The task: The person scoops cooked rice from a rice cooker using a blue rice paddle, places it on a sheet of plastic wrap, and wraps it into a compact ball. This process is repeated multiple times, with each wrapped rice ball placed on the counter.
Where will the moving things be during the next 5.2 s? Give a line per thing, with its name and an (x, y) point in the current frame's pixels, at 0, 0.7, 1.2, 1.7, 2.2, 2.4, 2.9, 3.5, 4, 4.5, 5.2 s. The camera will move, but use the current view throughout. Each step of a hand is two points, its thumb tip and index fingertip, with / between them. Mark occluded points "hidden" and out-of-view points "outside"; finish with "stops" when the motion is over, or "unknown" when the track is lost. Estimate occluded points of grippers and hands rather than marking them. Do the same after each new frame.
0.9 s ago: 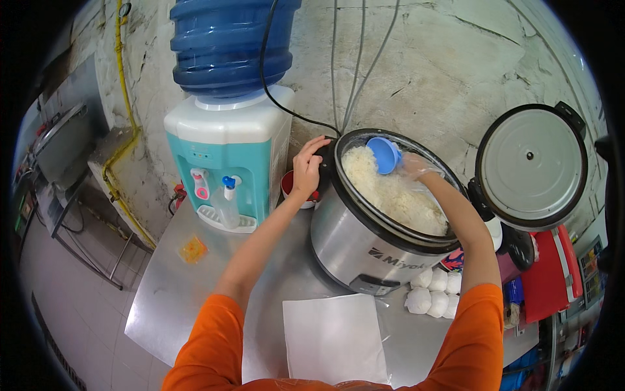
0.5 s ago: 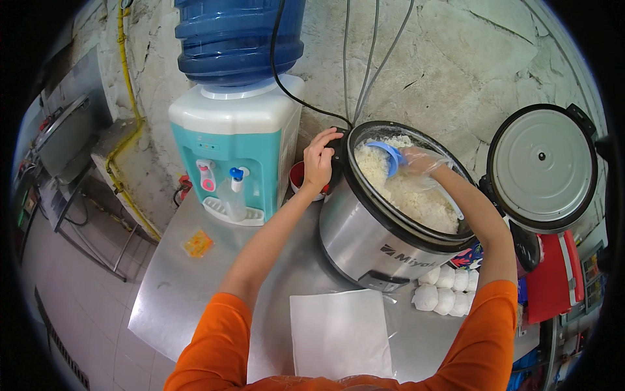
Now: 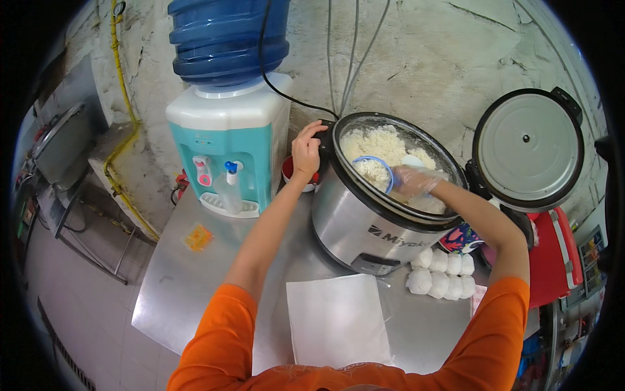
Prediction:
blue plastic rice scoop: (383, 176) (404, 167) (389, 154) (385, 159) (403, 156) (400, 163) (399, 175) (400, 184) (391, 154) (382, 176) (398, 165)
right hand: (393, 186)/(388, 178) (405, 179)/(405, 172) (405, 170)/(408, 170) (404, 173)/(404, 169) (418, 160)/(420, 158) (423, 173)/(422, 166) (421, 184)/(418, 177) (419, 202)/(419, 194) (416, 156)/(416, 148) (404, 185)/(411, 185) (419, 184)/(417, 178)

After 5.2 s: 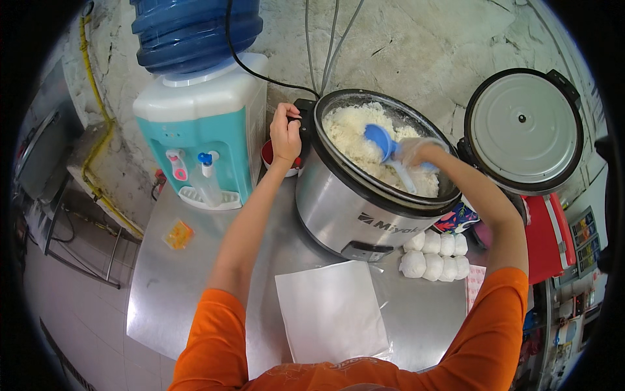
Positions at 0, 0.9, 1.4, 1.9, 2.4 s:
blue plastic rice scoop: (385, 144) (391, 164) (410, 73) (376, 80) (404, 103)
white rice paddle: (400, 171) (400, 171) (400, 171) (425, 142) (455, 104)
scoopful of cooked rice: hidden (378, 161) (416, 56) (392, 70) (417, 104)
left hand: (294, 120)/(295, 113) (294, 120)/(297, 111) (409, 94)/(405, 114) (362, 103)/(348, 113) (388, 127)/(374, 134)
right hand: (408, 163)/(405, 157) (411, 187)/(412, 181) (401, 92)/(394, 108) (412, 129)/(408, 119) (428, 115)/(422, 97)

